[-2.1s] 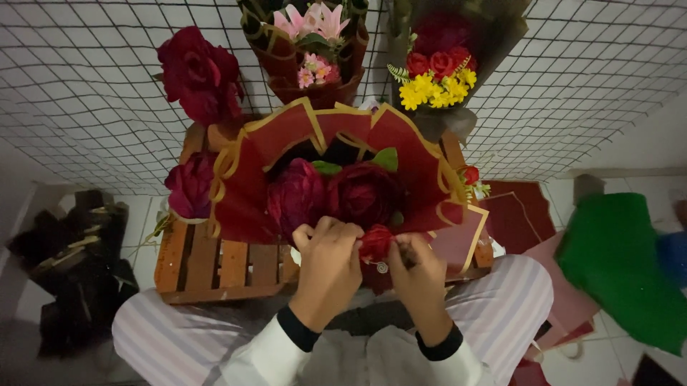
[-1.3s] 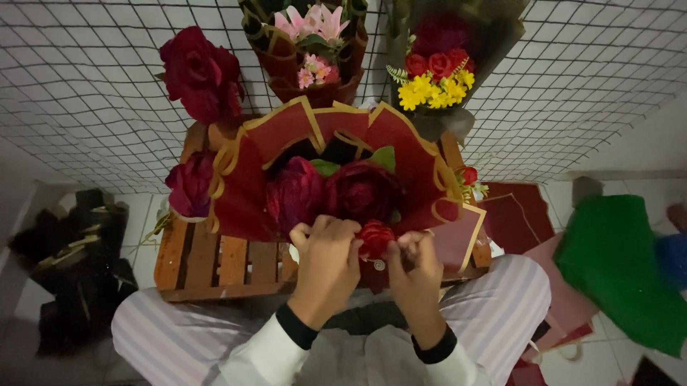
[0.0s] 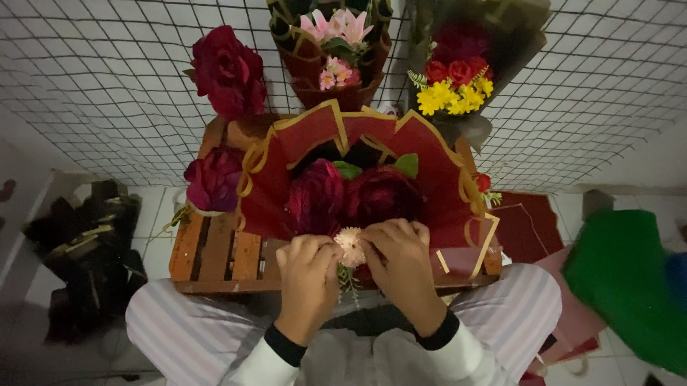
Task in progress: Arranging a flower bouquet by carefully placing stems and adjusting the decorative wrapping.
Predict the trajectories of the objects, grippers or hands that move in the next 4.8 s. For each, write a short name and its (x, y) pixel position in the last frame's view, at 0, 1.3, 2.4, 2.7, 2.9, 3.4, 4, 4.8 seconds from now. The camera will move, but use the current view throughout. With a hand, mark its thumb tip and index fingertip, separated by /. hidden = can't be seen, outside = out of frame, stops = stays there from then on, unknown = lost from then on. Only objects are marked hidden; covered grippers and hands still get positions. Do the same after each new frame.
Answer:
left hand: (338, 259)/(343, 251) (334, 270)/(332, 258) (337, 269)/(335, 267) (341, 258)/(344, 237) (341, 255)/(344, 239) (340, 249)/(340, 239) (338, 246)/(337, 237) (332, 251)/(332, 238)
right hand: (363, 246)/(361, 238) (356, 268)/(355, 253) (361, 251)/(358, 235) (357, 255)/(354, 235) (362, 251)/(360, 240) (361, 254)/(356, 234) (358, 267)/(362, 245) (366, 261)/(366, 242)

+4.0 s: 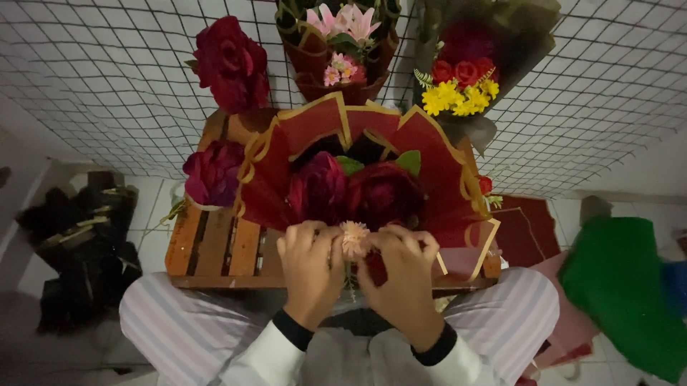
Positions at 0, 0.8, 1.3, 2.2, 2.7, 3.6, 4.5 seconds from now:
left hand: (341, 240)/(340, 230) (335, 245)/(335, 232) (346, 258)/(346, 245) (341, 252)/(345, 236) (339, 250)/(338, 243) stops
right hand: (361, 262)/(366, 240) (370, 255)/(370, 236) (362, 251)/(359, 234) (359, 246)/(357, 229) (364, 243)/(367, 234) (369, 256)/(368, 236) (362, 245)/(353, 224)

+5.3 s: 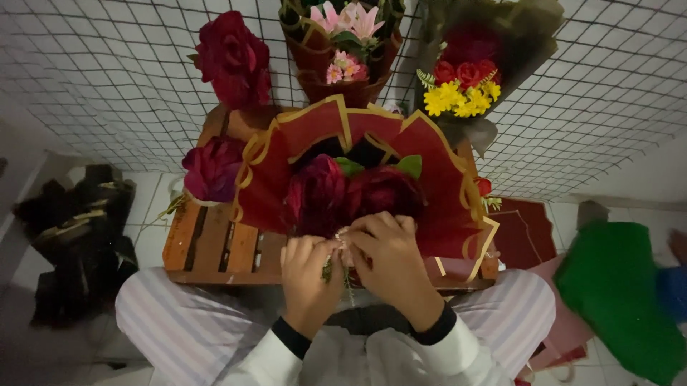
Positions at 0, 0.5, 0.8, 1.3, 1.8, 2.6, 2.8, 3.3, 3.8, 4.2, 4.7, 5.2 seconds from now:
right hand: (353, 251)/(342, 239) (368, 249)/(359, 239) (358, 264)/(351, 253) (365, 252)/(363, 242) (368, 262)/(361, 249) (365, 263)/(367, 251) (357, 265)/(363, 250) (366, 263)/(369, 253) (357, 258)/(363, 244) (368, 262)/(369, 250) (356, 259)/(361, 247) (346, 263)/(351, 247)

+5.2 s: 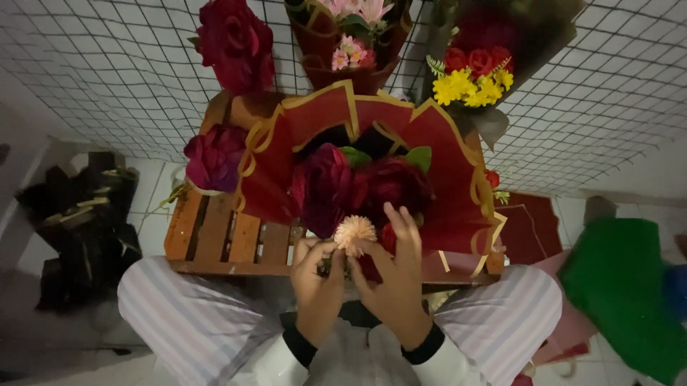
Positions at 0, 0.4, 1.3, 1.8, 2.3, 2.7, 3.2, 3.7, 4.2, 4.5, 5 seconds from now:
right hand: (352, 256)/(358, 240) (364, 252)/(367, 241) (371, 247)/(371, 224) (369, 243)/(366, 231) (364, 254)/(365, 241) (374, 251)/(373, 240) (358, 255)/(356, 247) (365, 259)/(357, 245) (370, 256)/(365, 247) (359, 257)/(351, 245) (367, 263)/(359, 247)

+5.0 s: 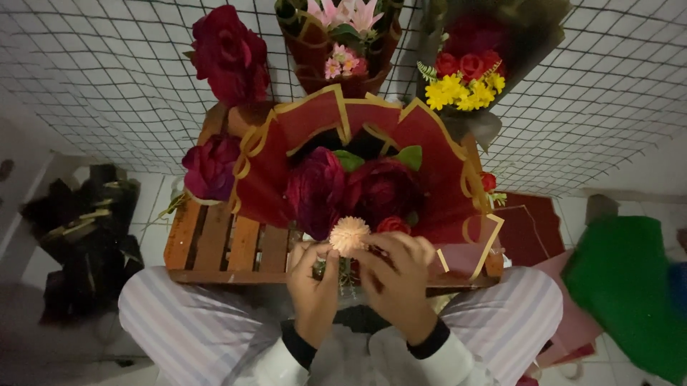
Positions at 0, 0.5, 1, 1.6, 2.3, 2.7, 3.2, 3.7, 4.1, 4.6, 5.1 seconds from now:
left hand: (336, 255)/(337, 252) (336, 255)/(336, 253) (337, 256)/(338, 252) (339, 256)/(340, 254) (336, 257)/(336, 252) (341, 247)/(337, 236) (332, 244)/(331, 237) (342, 251)/(338, 236) (330, 250)/(329, 241) (339, 247)/(339, 239) (340, 251)/(345, 242)
right hand: (362, 265)/(353, 250) (360, 263)/(356, 254) (346, 245)/(339, 232) (346, 249)/(352, 234) (356, 252)/(361, 235) stops

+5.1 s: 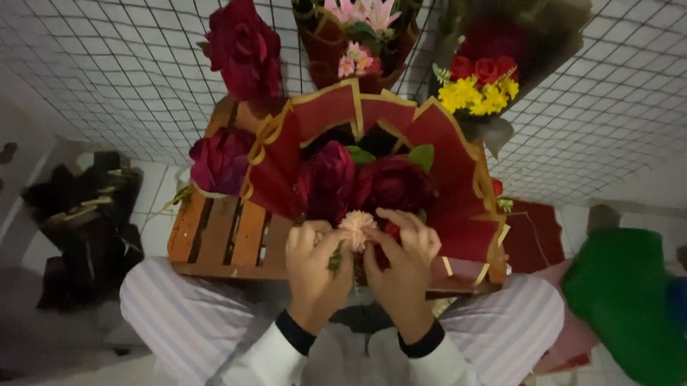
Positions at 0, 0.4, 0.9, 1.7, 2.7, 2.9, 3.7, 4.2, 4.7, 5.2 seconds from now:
left hand: (347, 247)/(353, 238) (338, 241)/(341, 231) (350, 241)/(348, 232) (346, 241)/(342, 230) (341, 238)/(341, 240) (346, 236)/(343, 234) (344, 244)/(347, 222) (351, 251)/(357, 240) (359, 255)/(349, 238) (350, 250)/(348, 241)

